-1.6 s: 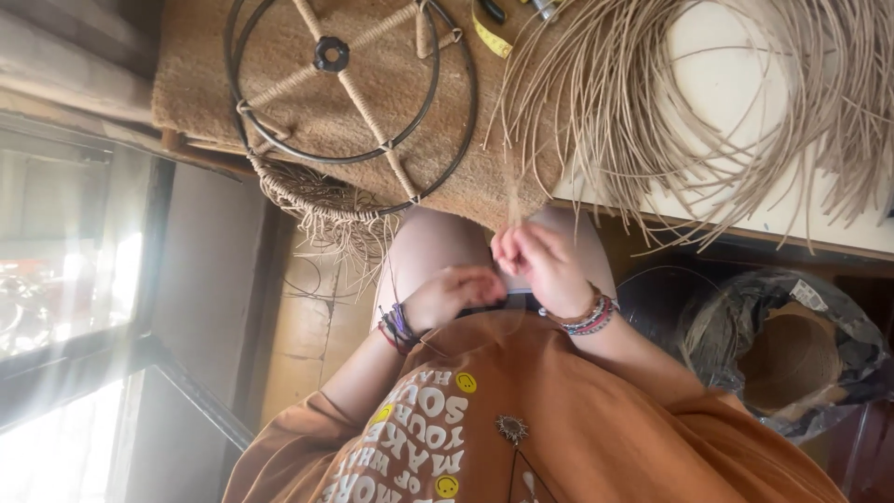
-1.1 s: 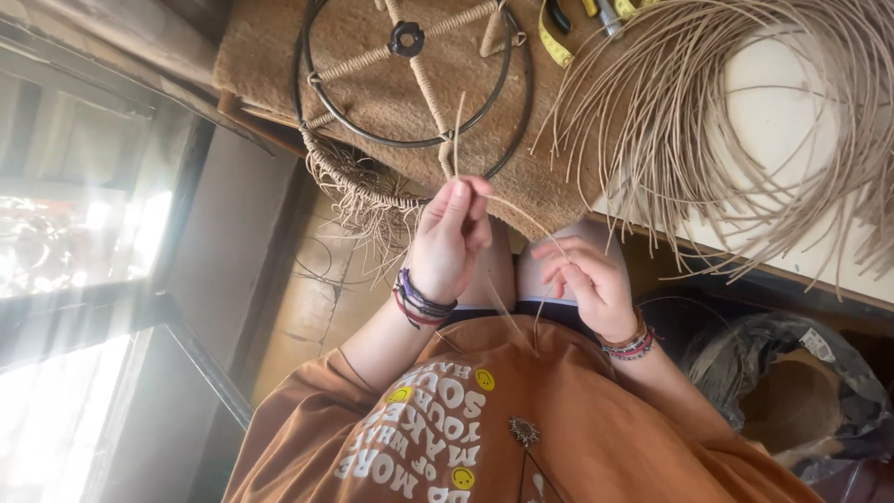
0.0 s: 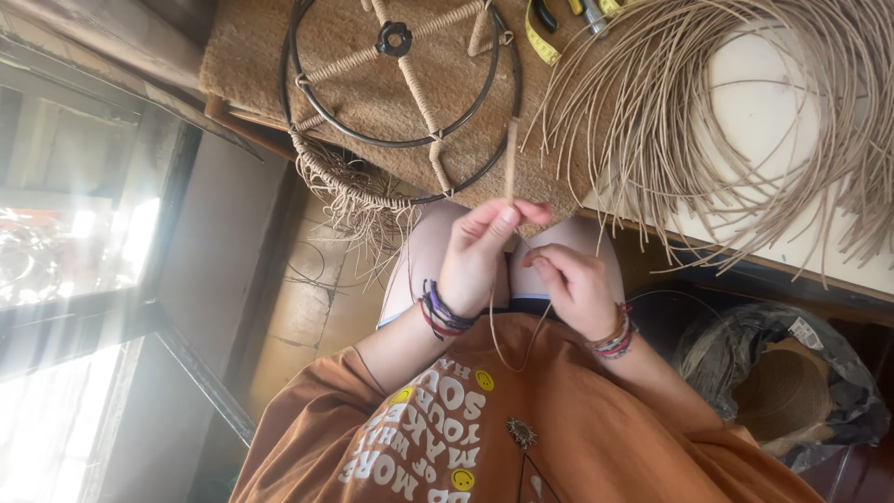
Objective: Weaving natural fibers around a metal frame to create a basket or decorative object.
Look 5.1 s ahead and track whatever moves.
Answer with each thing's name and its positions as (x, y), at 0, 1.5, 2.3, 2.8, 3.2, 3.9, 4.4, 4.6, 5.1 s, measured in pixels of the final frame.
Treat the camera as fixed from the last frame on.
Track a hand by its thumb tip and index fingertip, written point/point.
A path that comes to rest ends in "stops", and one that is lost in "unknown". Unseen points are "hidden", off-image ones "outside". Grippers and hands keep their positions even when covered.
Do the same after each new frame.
tan fiber strand: (514, 370) (450, 272) (439, 205) (431, 207) (416, 210) (419, 212) (411, 221) (391, 218) (389, 233)
left hand: (513, 204)/(536, 206) (442, 238)/(420, 194) (436, 214)/(442, 218) (378, 210)/(403, 187) (404, 223)/(427, 227) (317, 136)/(334, 173) (398, 253)/(420, 285) (364, 233)/(384, 264) (337, 229)/(363, 244)
right hand: (539, 255)/(526, 263) (444, 189)/(433, 179) (461, 233)/(469, 233) (460, 223)/(448, 222) (443, 225)/(438, 221) (446, 225)/(464, 240) (435, 275)/(436, 271) (408, 214)/(401, 193) (398, 205)/(419, 193)

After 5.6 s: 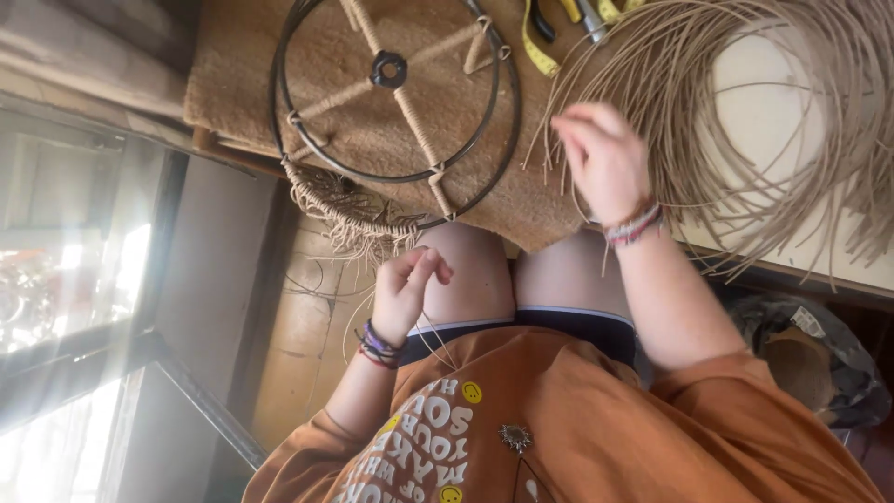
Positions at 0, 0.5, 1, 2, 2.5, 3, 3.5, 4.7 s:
tan fiber strand: hidden (593, 159) (577, 265) (555, 389) (544, 421) (556, 373) (535, 273) (449, 279)
left hand: (436, 251)/(451, 280) (500, 221)/(525, 232) (491, 174)/(507, 185) (464, 192)/(499, 203) (555, 247)/(583, 239) (418, 208)/(447, 210) (372, 196)/(390, 192) (446, 243)/(426, 212)
right hand: (562, 129)/(555, 126) (579, 98)/(576, 95) (675, 217)/(660, 221) (615, 284)/(603, 300) (554, 274)/(543, 262) (593, 262)/(572, 272) (567, 286)/(569, 304) (428, 212)/(421, 209)

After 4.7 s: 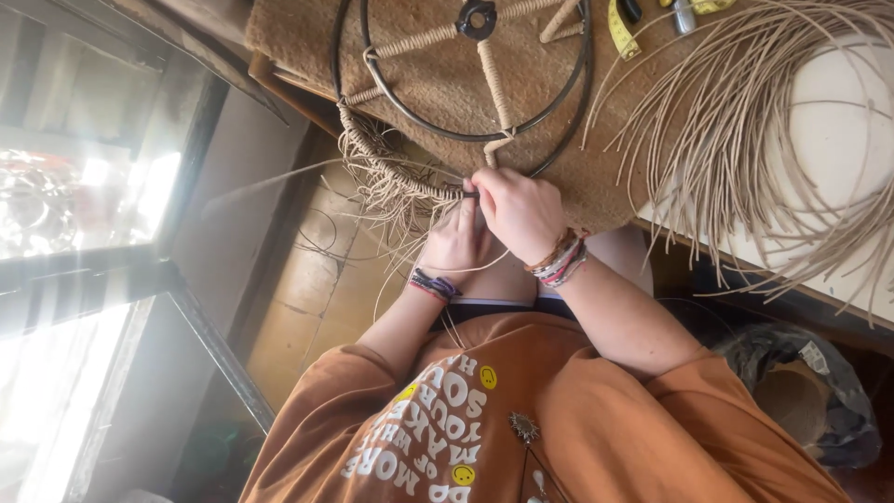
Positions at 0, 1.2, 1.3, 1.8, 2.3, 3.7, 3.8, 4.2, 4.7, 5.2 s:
tan fiber strand: (489, 261) (494, 209) (487, 212) (479, 216) (481, 212) (435, 227) (435, 227) hidden hidden hidden
tan fiber strand: hidden hidden hidden hidden hidden hidden hidden (651, 173) (657, 284) (607, 346)
left hand: (489, 224)/(476, 188) (454, 212)/(471, 191) (470, 240)/(485, 216) (397, 168)/(435, 212) (350, 119)/(381, 158) (401, 223)/(397, 260) (401, 231)/(400, 268) (554, 217)/(578, 215) (579, 167)/(592, 192) (617, 265)/(634, 250)
right hand: (483, 188)/(477, 184) (505, 226)/(495, 223) (498, 225)/(488, 222) (484, 222)/(485, 219) (487, 221)/(503, 237) (510, 175)/(503, 167) (599, 119)/(593, 107) (626, 96)/(622, 88) (753, 268)/(722, 265) (640, 278)/(625, 298)

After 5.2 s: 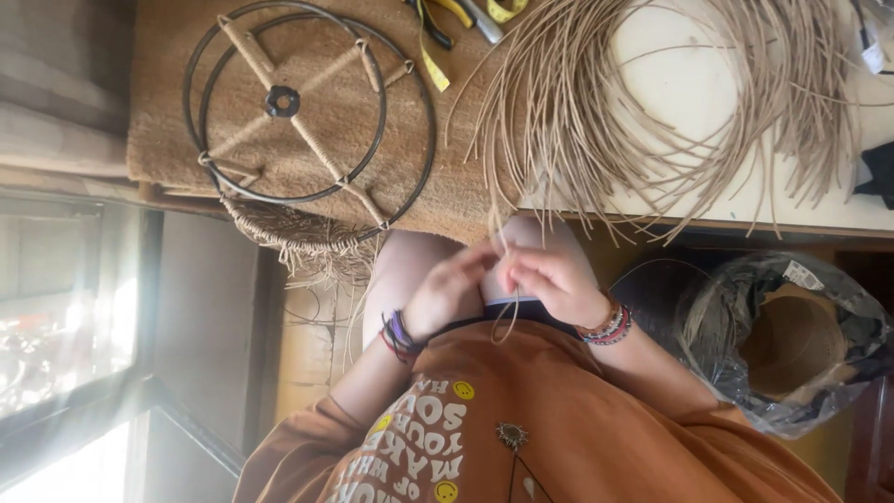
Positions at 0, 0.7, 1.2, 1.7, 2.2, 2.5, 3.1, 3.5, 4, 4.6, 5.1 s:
tan fiber strand: (500, 340) (482, 373) (538, 291) (513, 261) (470, 310) (438, 289) (424, 254) (419, 242) (406, 240) stops
left hand: (485, 264)/(502, 244) (503, 229)/(531, 217) (325, 169)/(351, 171) (333, 177)/(357, 172) (408, 275)/(413, 252) (402, 266)/(376, 234) (412, 294)/(410, 300) (391, 218)/(390, 232) (369, 267)/(370, 241) (270, 218)/(306, 249) (238, 210)/(273, 240)
right hand: (507, 269)/(505, 290) (509, 238)/(502, 276) (558, 251)/(537, 257) (532, 275)/(536, 294) (511, 262)/(491, 267) (376, 222)/(366, 216) (417, 267)/(399, 259) (403, 246)/(394, 238) (397, 249)/(387, 247) (388, 241)/(397, 254) (398, 250)/(411, 262)

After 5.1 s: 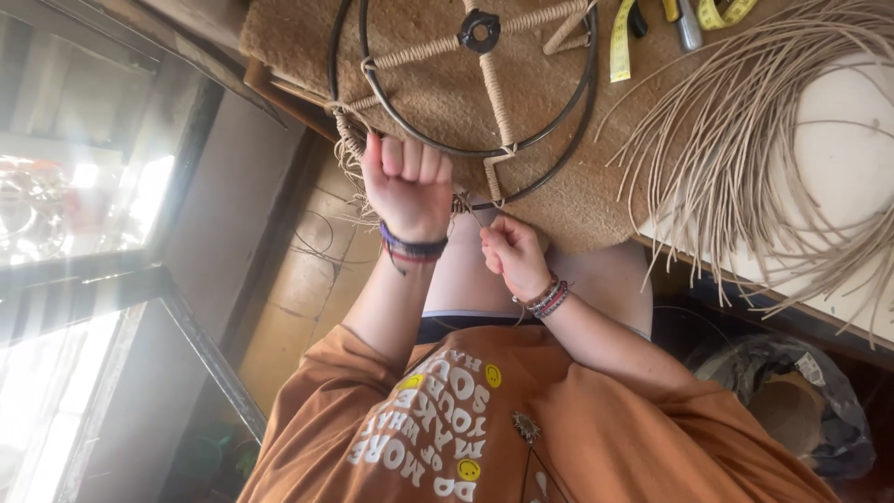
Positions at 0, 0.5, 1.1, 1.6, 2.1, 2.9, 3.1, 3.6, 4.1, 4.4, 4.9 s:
tan fiber strand: (476, 217) (470, 224) (475, 229) (464, 236) (532, 283) (532, 283) (532, 283) hidden hidden hidden hidden
tan fiber strand: hidden hidden hidden hidden (716, 53) (669, 234) (672, 255) (644, 274) (598, 350) (619, 271) (613, 259)
left hand: (367, 136)/(388, 180) (449, 238)/(463, 272) (433, 235)/(440, 261) (453, 246)/(489, 298) (500, 200)/(516, 225) (641, 148)/(652, 168) (625, 89)/(637, 96) (627, 271)/(641, 269) (593, 194)/(612, 203) (632, 234)/(647, 235) (623, 228)/(634, 236)
right hand: (484, 227)/(493, 243) (471, 210)/(468, 189) (453, 197)/(455, 186) (459, 201)/(466, 194) (723, 64)/(716, 52) (723, 239)/(689, 246) (773, 242)/(757, 240) (664, 260)/(643, 267) (657, 282)/(637, 277) (624, 274)/(607, 273) (621, 280)/(599, 278)

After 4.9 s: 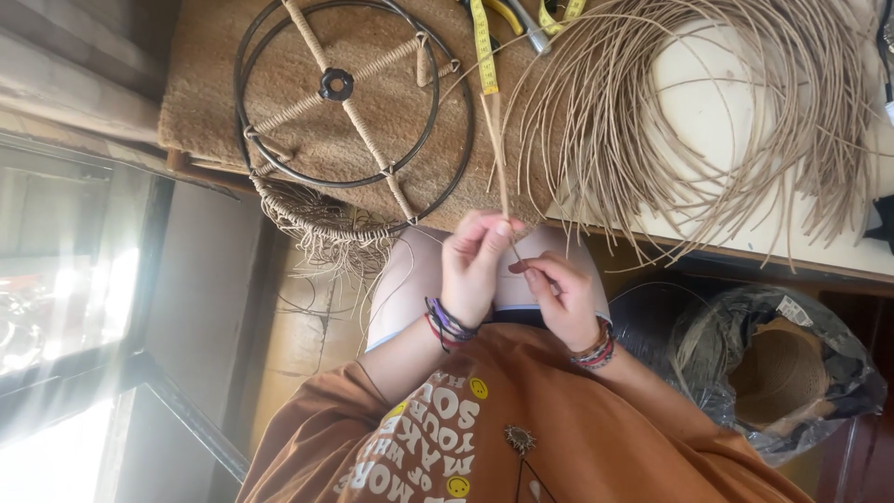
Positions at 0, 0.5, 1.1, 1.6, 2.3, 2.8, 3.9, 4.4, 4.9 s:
tan fiber strand: (514, 251) (499, 242) (495, 285) (424, 249) (430, 316) (427, 299) (413, 246) (392, 248) (396, 235)
left hand: (507, 223)/(521, 227) (442, 168)/(460, 165) (402, 272)/(443, 273) (424, 244)/(411, 231) (412, 262)/(406, 232) (415, 246)/(418, 245) (390, 287)/(386, 258) (322, 233)/(350, 266) (265, 187)/(290, 218)
right hand: (531, 268)/(514, 271) (535, 295)/(532, 306) (547, 286)/(533, 296) (411, 215)/(394, 208) (416, 223)/(416, 222) (403, 239)/(401, 190) (426, 241)/(416, 241) (405, 244)/(402, 246) (409, 236)/(422, 250)

